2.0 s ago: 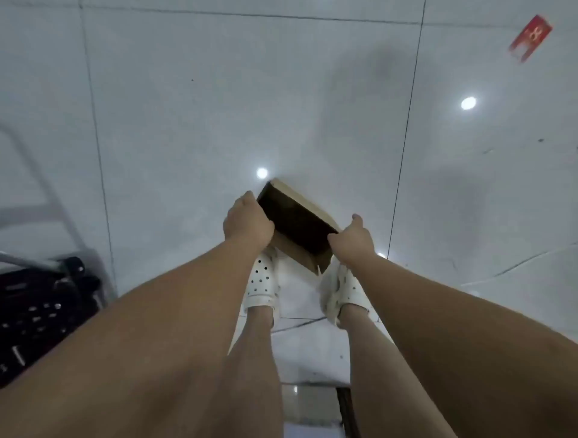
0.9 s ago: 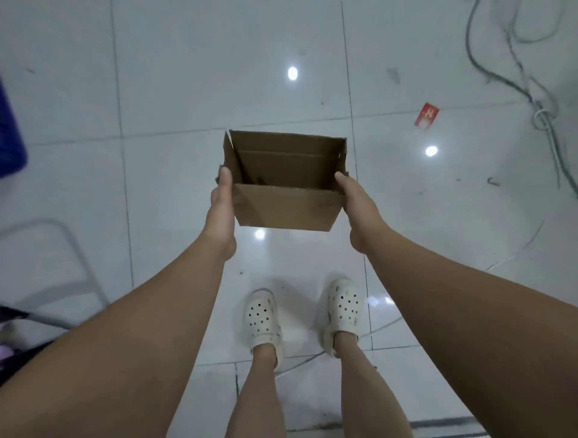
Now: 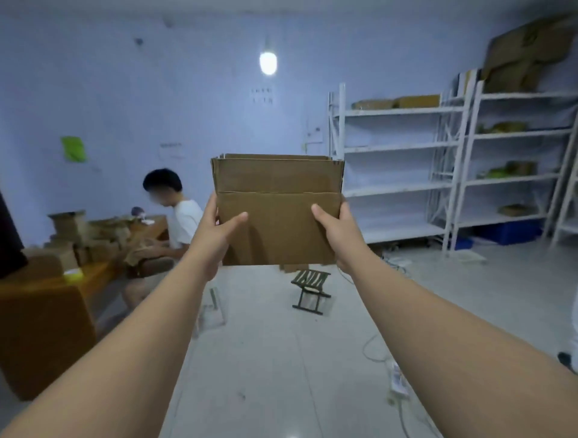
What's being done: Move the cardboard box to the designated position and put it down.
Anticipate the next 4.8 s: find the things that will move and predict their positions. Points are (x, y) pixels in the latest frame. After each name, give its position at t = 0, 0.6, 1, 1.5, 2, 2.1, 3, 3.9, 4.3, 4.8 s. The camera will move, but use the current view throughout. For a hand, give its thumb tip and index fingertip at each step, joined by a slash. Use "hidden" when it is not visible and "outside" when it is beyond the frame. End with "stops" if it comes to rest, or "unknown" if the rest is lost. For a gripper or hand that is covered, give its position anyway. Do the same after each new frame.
larger brown cardboard box: (278, 211) (244, 153) (245, 169) (274, 155) (276, 166) (271, 165) stops
left hand: (247, 211)/(226, 186) (200, 155)/(195, 142) (208, 173)/(206, 162) (248, 158)/(240, 150) (254, 165)/(251, 162) (250, 163)/(248, 161) (259, 166)/(252, 162) (264, 166)/(260, 163) stops
right hand: (312, 204)/(326, 192) (288, 134)/(293, 139) (284, 152)/(288, 153) (303, 142)/(303, 142) (298, 161)/(296, 157) (293, 161)/(291, 157) (280, 167)/(282, 160) stops

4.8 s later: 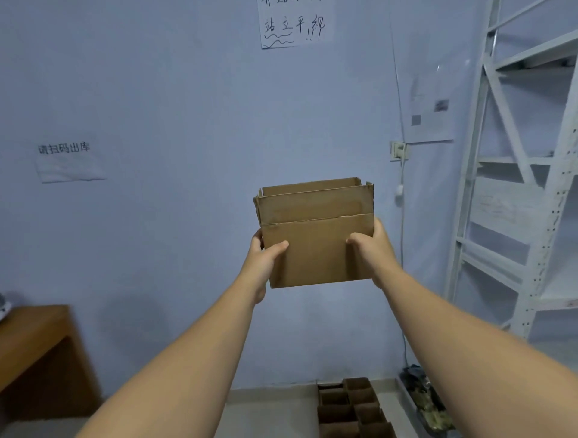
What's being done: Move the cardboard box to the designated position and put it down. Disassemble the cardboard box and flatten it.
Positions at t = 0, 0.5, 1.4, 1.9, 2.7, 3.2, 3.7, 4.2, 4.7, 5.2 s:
larger brown cardboard box: (316, 233) (329, 215) (337, 204) (359, 201) (370, 262) (363, 320) (373, 378) (366, 376) (366, 372) (381, 387)
left hand: (285, 239)/(270, 228) (304, 218)/(297, 210) (314, 210)/(313, 200) (337, 209)/(334, 200) (345, 264)/(351, 261) (343, 311)/(342, 319) (351, 380)/(351, 373) (343, 374)/(348, 371) (342, 369)/(338, 367) (358, 374)/(355, 378)
right hand: (349, 236)/(355, 215) (352, 218)/(358, 201) (355, 208)/(361, 196) (377, 207)/(375, 198) (389, 251)/(384, 255) (384, 310)/(380, 318) (388, 374)/(389, 370) (387, 375)/(387, 374) (391, 376)/(391, 377) (407, 390)/(406, 393)

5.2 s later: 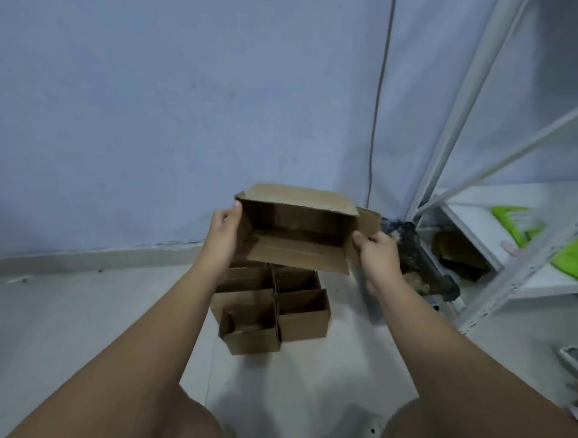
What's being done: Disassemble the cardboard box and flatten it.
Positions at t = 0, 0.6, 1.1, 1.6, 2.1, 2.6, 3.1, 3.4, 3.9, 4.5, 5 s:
larger brown cardboard box: (298, 228) (288, 281) (297, 313) (305, 329) (312, 369) (310, 377) stops
strip of clear packing tape: hidden hidden hidden hidden (309, 330) (310, 371) stops
left hand: (238, 199)/(240, 211) (234, 259)/(255, 274) (259, 337)/(263, 293) (247, 297)/(266, 301) (269, 330)/(272, 350) (275, 373)/(276, 368) (275, 367)/(276, 372) (274, 368)/(270, 371) (276, 369)/(274, 377) (276, 367)/(275, 379) (273, 362)/(264, 364)
right hand: (356, 234)/(353, 240) (359, 281)/(348, 269) (399, 339)/(358, 313) (360, 309)/(347, 314) (359, 317)/(345, 349) (345, 362)/(341, 357) (345, 362)/(342, 360) (343, 366)/(343, 369) (344, 368)/(345, 374) (343, 367)/(345, 373) (342, 374)/(339, 378)

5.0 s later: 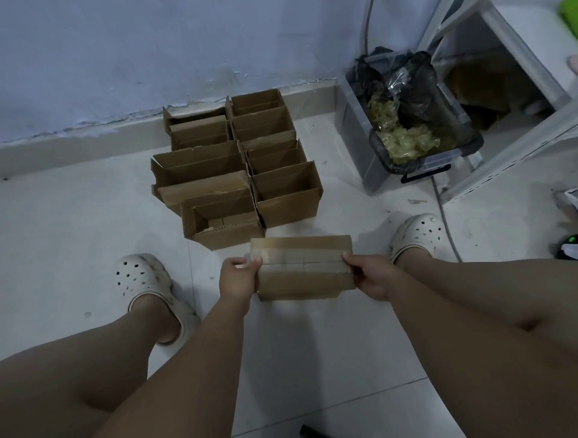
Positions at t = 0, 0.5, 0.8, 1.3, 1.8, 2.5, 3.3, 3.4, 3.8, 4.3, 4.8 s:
larger brown cardboard box: (302, 267) (298, 263) (297, 262) (296, 261) (292, 261) (288, 258) (284, 260) (283, 263) (286, 268) (303, 270) (314, 271)
strip of clear packing tape: (302, 261) (299, 257) (298, 258) (298, 257) (294, 256) (290, 251) (282, 251) (281, 252) (258, 259) (268, 256) (259, 253)
left hand: (259, 257)/(249, 260) (316, 275)/(296, 241) (316, 274)/(295, 239) (315, 272)/(293, 237) (312, 272)/(289, 238) (318, 271)/(326, 243) (303, 244)/(308, 246) (298, 242)/(304, 246) (277, 257)/(283, 248) (294, 255)/(284, 248) (244, 236)/(254, 246)
right hand: (341, 256)/(337, 259) (353, 257)/(345, 256) (349, 256)/(345, 258) (357, 252)/(352, 257) (345, 252)/(338, 255) (345, 243)/(339, 243) (336, 256)/(327, 236) (329, 265)/(322, 242) (302, 289)/(301, 245) (308, 290)/(304, 233) (326, 286)/(319, 228)

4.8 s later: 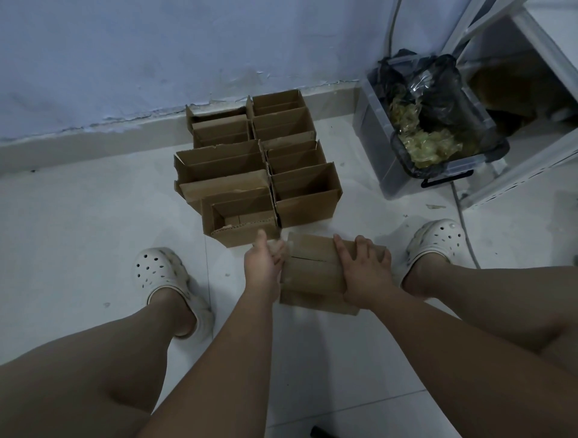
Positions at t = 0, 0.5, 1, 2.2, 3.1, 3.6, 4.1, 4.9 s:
larger brown cardboard box: (332, 273) (332, 274) (332, 275) (302, 275) (307, 276) (306, 267) (297, 261) (309, 290)
strip of clear packing tape: (278, 252) (272, 249) (278, 259) (324, 249) (426, 132) hidden hidden hidden
left hand: (264, 235)/(274, 245) (281, 244)/(257, 250) (274, 253)/(274, 260) (325, 235)/(332, 236) (349, 300)/(349, 251) (336, 275)/(339, 243) (325, 274)/(327, 257) (347, 305)/(344, 304)
right hand: (343, 289)/(338, 230) (342, 290)/(337, 232) (346, 293)/(336, 234) (322, 245)/(321, 221) (434, 132)/(440, 136) (388, 175)/(388, 174) (355, 247)/(353, 246) (336, 278)/(356, 272)

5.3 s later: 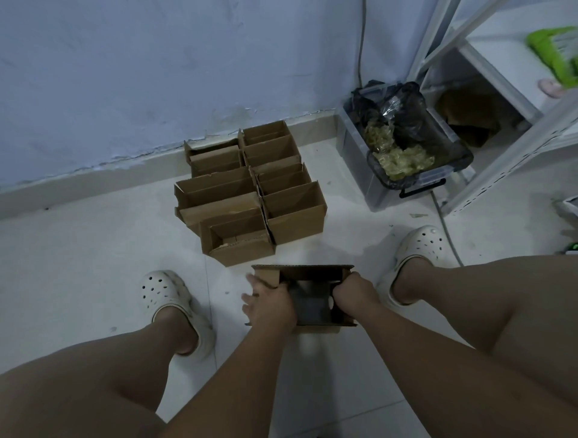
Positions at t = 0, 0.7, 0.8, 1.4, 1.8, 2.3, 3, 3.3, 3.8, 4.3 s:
larger brown cardboard box: (303, 297) (350, 282) (339, 289) (309, 292) (296, 289) (293, 294) (297, 295) (297, 297) (309, 322) (309, 322)
small brown cardboard box: (238, 238) (238, 238) (238, 238) (238, 238) (238, 238) (238, 238) (232, 242) (225, 245) (284, 241) (295, 255)
left hand: (285, 309)/(275, 279) (315, 293)/(312, 267) (326, 296)/(320, 311) (259, 320)/(264, 319) (248, 316)/(242, 311) (272, 305)/(280, 294) (240, 260)/(241, 258) (228, 253)/(234, 254) (249, 253)/(252, 246) (234, 266)/(227, 271)
right hand: (339, 289)/(347, 285) (400, 268)/(397, 271) (389, 265)/(391, 263) (397, 258)/(381, 267) (359, 297)/(352, 278) (345, 322)/(325, 304) (317, 314)/(314, 307) (318, 302)/(316, 296) (345, 232)/(331, 257) (312, 287)/(335, 223)

